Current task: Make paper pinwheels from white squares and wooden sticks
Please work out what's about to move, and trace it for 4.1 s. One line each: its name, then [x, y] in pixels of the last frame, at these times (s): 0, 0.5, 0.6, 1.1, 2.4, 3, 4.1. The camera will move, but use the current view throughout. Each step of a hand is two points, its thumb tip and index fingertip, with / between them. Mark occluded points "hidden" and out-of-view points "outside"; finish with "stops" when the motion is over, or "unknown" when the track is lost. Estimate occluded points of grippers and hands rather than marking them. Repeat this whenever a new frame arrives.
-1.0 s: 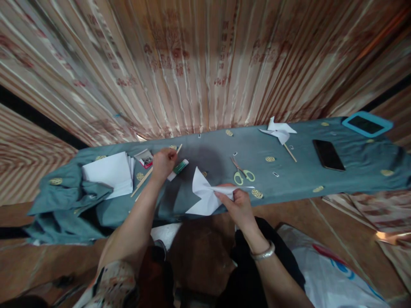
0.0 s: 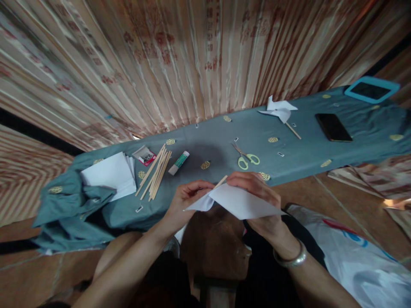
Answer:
white paper pinwheel head: [226, 199] [224, 200] [223, 201] [223, 201] [224, 191] [213, 183] [211, 193]
wooden stick: [212, 190] [213, 189] [213, 190] [214, 191] [217, 186] [204, 227] [218, 232]
left hand: [215, 193]/[214, 191] [215, 192]/[213, 191] [214, 191]/[214, 191] [215, 192]/[214, 191] [212, 195]/[214, 196] [217, 198]/[214, 198] [220, 203]/[219, 209]
right hand: [232, 196]/[228, 187] [230, 197]/[226, 187] [230, 197]/[226, 187] [229, 198]/[226, 188] [227, 188]/[225, 185] [217, 181]/[217, 181] [215, 189]/[214, 186]

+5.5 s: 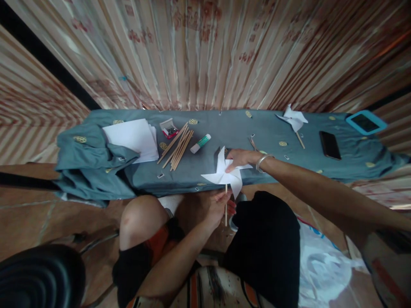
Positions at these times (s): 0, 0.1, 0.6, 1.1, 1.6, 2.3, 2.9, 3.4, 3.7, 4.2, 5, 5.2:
white paper pinwheel head: [225, 173] [225, 173] [225, 172] [225, 172] [225, 171] [219, 127] [223, 121] [229, 118] [237, 124] stops
wooden stick: [226, 204] [226, 204] [227, 202] [228, 201] [228, 204] [221, 163] [223, 150] [227, 152] [230, 156] stops
left hand: [234, 189]/[234, 195] [234, 189]/[234, 197] [234, 188]/[235, 199] [233, 189]/[235, 201] [235, 189]/[234, 197] [230, 149]/[226, 157] [232, 143]/[229, 147] [232, 151]/[228, 149] [236, 156]/[231, 153] stops
right hand: [227, 172]/[229, 169] [227, 173]/[229, 170] [227, 173]/[230, 171] [225, 173]/[229, 170] [224, 171]/[230, 170] [239, 151]/[233, 158] [219, 169]/[220, 175] [231, 157]/[229, 162] [248, 140]/[244, 142] [241, 144]/[237, 149] [254, 141]/[253, 137] [253, 141]/[252, 138]

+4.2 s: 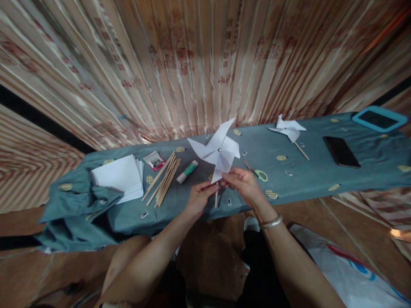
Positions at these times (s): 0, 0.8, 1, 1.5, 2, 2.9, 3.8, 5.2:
right hand: [220, 175]/[222, 179] [239, 166]/[241, 160] [238, 168]/[239, 162] [233, 171]/[234, 166] [222, 176]/[222, 174] [244, 162]/[246, 161] [230, 170]/[232, 172] [247, 160]/[248, 157]

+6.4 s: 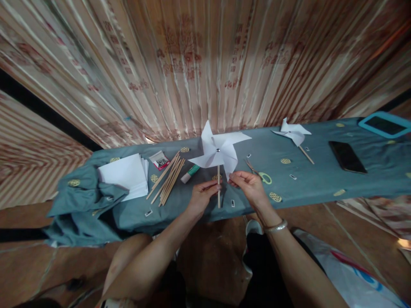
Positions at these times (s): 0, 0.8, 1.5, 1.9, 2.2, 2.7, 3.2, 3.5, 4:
white paper pinwheel head: [218, 150] [221, 151] [222, 152] [222, 152] [228, 155] [224, 152] [220, 151] [222, 151] [218, 140]
wooden stick: [219, 186] [221, 189] [221, 191] [221, 190] [224, 193] [222, 189] [220, 187] [221, 187] [222, 172]
left hand: [224, 186]/[221, 181] [227, 186]/[225, 183] [227, 187]/[225, 186] [227, 189]/[224, 184] [230, 192]/[226, 187] [227, 189]/[223, 184] [225, 187]/[222, 182] [226, 187]/[223, 182] [227, 176]/[224, 173]
right hand: [228, 175]/[229, 179] [223, 178]/[224, 184] [221, 181]/[222, 186] [245, 167]/[244, 173] [259, 160]/[261, 158] [245, 166]/[246, 168] [234, 174]/[235, 178] [225, 179]/[226, 183] [219, 192]/[219, 195]

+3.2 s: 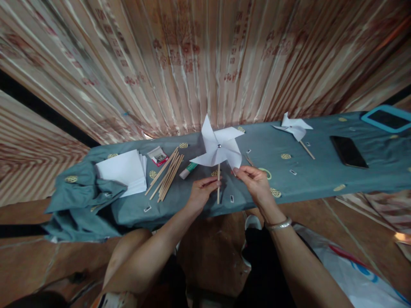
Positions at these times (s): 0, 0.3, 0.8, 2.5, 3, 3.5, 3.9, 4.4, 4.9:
white paper pinwheel head: [219, 146] [221, 147] [217, 137] [294, 127] stops
wooden stick: [218, 182] [219, 183] [220, 169] [299, 145] [302, 149] stops
white paper square: [122, 170] [122, 170] [122, 170] [122, 170] [122, 170] [122, 170] [122, 170] [118, 173] [113, 167]
left hand: [223, 182]/[221, 177] [225, 182]/[222, 177] [225, 171]/[222, 168] [219, 184]/[218, 181] [225, 212]/[227, 215] [229, 236]/[231, 236] [225, 247]/[231, 241] [224, 246]/[229, 241] [217, 238]/[223, 235]
right hand: [232, 169]/[233, 174] [224, 175]/[225, 178] [218, 188]/[218, 190] [297, 154]/[302, 157] unknown

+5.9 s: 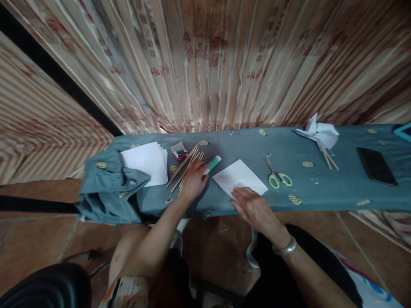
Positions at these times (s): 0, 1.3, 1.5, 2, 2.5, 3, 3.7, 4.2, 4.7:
white paper square: [240, 181] [240, 178] [238, 178] [234, 175] [233, 174] [232, 173] [232, 174] [237, 176] [236, 176]
green and white glue stick: [211, 166] [201, 168] stops
left hand: [205, 175]/[210, 166] [224, 187]/[227, 184] [226, 187]/[228, 178] [235, 206]/[237, 187] [235, 205]/[235, 184] [236, 205]/[234, 184] [236, 205]/[234, 185] [235, 204]/[233, 185] [239, 204]/[238, 186]
right hand: [233, 201]/[231, 198] [247, 198]/[242, 194] [251, 189]/[247, 187] [244, 174]/[241, 168] [242, 172]/[239, 165] [242, 172]/[239, 165] [239, 174]/[239, 165] [252, 183]/[256, 170] [244, 181]/[250, 169]

